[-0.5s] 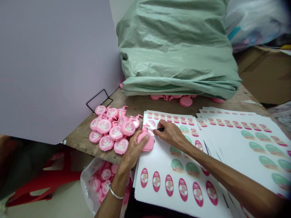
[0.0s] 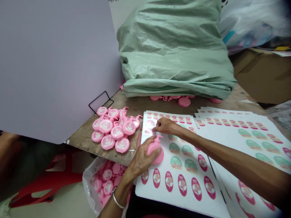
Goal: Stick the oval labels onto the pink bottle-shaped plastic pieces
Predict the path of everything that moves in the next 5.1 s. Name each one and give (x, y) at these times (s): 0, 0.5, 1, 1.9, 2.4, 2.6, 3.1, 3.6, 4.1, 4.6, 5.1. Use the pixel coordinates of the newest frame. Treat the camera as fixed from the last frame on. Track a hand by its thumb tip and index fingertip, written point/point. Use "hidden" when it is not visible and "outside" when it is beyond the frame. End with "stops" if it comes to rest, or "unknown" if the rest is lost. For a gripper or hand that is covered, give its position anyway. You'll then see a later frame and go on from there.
pink bottle-shaped plastic piece: (156, 153) (155, 152) (156, 148) (160, 148) (160, 148) (161, 148) (161, 149) (143, 143) (118, 121) stops
pink bottle-shaped plastic piece: (184, 102) (184, 102) (184, 102) (184, 102) (184, 102) (184, 102) (184, 102) (184, 102) (183, 103) (174, 128) (150, 142)
black tweezers: (157, 127) (166, 130) (180, 135) (179, 141) (179, 140) (179, 140) (177, 139) (178, 129) (184, 129) (191, 128) (193, 139)
pink oval label: (149, 131) (150, 129) (165, 141) (161, 148) (161, 149) (162, 148) (161, 149) (144, 143) (118, 120) stops
left hand: (161, 149)/(160, 139) (160, 148)/(160, 142) (151, 135)/(154, 131) (155, 135)/(160, 133) (153, 132)/(163, 134) (154, 131)/(164, 134) (166, 140)/(166, 137) (139, 135)/(140, 133) (116, 119)/(110, 113) (160, 135)/(169, 137) (160, 141)/(158, 137)
right hand: (154, 130)/(158, 130) (151, 122)/(160, 125) (171, 137)/(166, 135) (168, 144)/(164, 140) (167, 143)/(163, 140) (167, 143)/(163, 139) (167, 142)/(164, 137) (165, 133)/(169, 124) (181, 103)/(189, 100) (177, 132)/(178, 121) (189, 140)/(184, 139)

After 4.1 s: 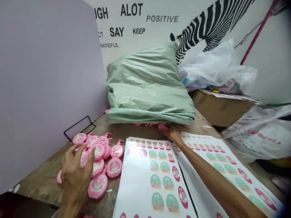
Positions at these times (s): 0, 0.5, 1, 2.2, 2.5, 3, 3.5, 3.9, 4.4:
pink bottle-shaped plastic piece: (163, 128) (157, 157) (135, 180) (136, 159) (134, 159) (139, 168) stops
black tweezers: (162, 158) (167, 157) (170, 170) (153, 150) (160, 150) (158, 164) stops
pink oval label: (143, 153) (143, 153) (143, 153) (143, 152) (147, 152) (140, 167) stops
left hand: (94, 151)/(89, 144) (139, 169)/(148, 170) (140, 176)/(139, 169) (141, 152)/(139, 150) (134, 150)/(136, 149) (129, 153)/(141, 153) (129, 153)/(141, 152) stops
right hand: (160, 129)/(166, 126) (156, 163)/(157, 149) (166, 172)/(162, 170) (147, 150)/(151, 151) (153, 149)/(151, 149) (147, 163)/(144, 160) stops

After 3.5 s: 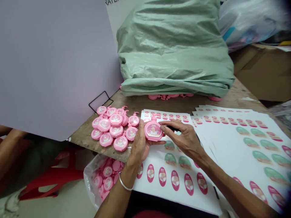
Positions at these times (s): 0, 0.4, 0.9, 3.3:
pink bottle-shaped plastic piece: (154, 130) (153, 131) (153, 130) (121, 126)
pink oval label: (154, 130) (154, 131) (154, 130) (121, 125)
left hand: (144, 119)/(156, 120) (143, 119)/(155, 119) (144, 119)/(155, 118) (150, 132)/(152, 135)

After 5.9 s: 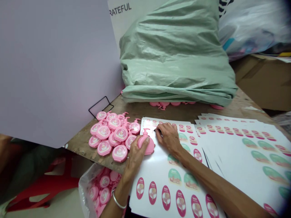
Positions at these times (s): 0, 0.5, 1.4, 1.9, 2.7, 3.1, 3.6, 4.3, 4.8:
pink bottle-shaped plastic piece: (146, 145) (149, 147) (156, 150) (160, 151) (160, 149) (160, 149) (160, 149) (157, 149) (156, 148)
black tweezers: (158, 131) (159, 128) (177, 142) (179, 146) (178, 143) (177, 144) (185, 134) (190, 131) (165, 110)
pink oval label: (149, 131) (149, 130) (160, 150) (163, 154) (163, 151) (163, 151) (163, 150) (158, 150) (157, 149)
left hand: (148, 137)/(148, 136) (153, 141)/(153, 139) (149, 137)/(161, 140) (152, 137)/(163, 138) (150, 134)/(163, 136) (161, 141)/(165, 137) (168, 152)/(162, 136) (157, 140)/(162, 142) unknown
right hand: (157, 129)/(158, 132) (154, 129)/(157, 130) (166, 145)/(162, 140) (167, 148)/(163, 143) (166, 147)/(163, 141) (166, 146)/(163, 141) (169, 140)/(172, 123) (181, 130)/(179, 128) (161, 109)/(163, 110)

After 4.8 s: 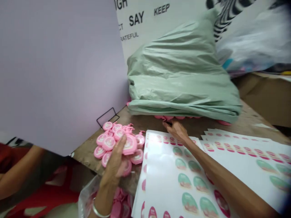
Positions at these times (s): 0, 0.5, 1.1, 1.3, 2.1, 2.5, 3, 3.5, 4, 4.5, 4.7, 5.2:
pink bottle-shaped plastic piece: (159, 163) (158, 162) (172, 172) (174, 174) (170, 173) (168, 174) (169, 178) (170, 182) stops
black tweezers: (169, 123) (182, 155) (189, 168) (192, 169) (183, 169) (203, 165) (194, 164) stops
pink oval label: (159, 162) (158, 161) (172, 172) (174, 174) (170, 173) (168, 173) (171, 182) (170, 181) (170, 182) (173, 182) (172, 182) (170, 183)
right hand: (164, 122)/(166, 123) (179, 154)/(178, 156) (184, 167)/(183, 169) (182, 167)/(184, 170) (187, 168)/(181, 163) (183, 171)/(177, 164) (177, 177)/(177, 181) (175, 178)/(176, 183) (172, 181)/(177, 183) (175, 179)/(181, 180) (174, 181)/(179, 182) (173, 181)/(177, 182)

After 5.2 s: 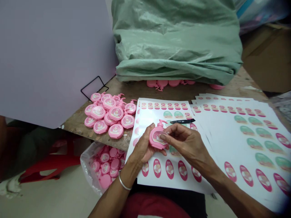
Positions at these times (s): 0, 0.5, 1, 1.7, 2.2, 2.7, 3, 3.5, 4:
left hand: (154, 124)/(163, 130) (154, 124)/(164, 130) (151, 123)/(164, 126) (153, 124)/(165, 128) (153, 124)/(165, 128) (154, 124)/(166, 128) (153, 123)/(164, 126) (163, 132)/(164, 127) (164, 134)/(164, 129)
right hand: (161, 135)/(165, 136) (160, 135)/(165, 137) (161, 134)/(165, 138) (162, 135)/(167, 137) (162, 135)/(166, 137) (161, 134)/(167, 137) (162, 134)/(166, 138) (165, 134)/(163, 136) (174, 132)/(176, 113)

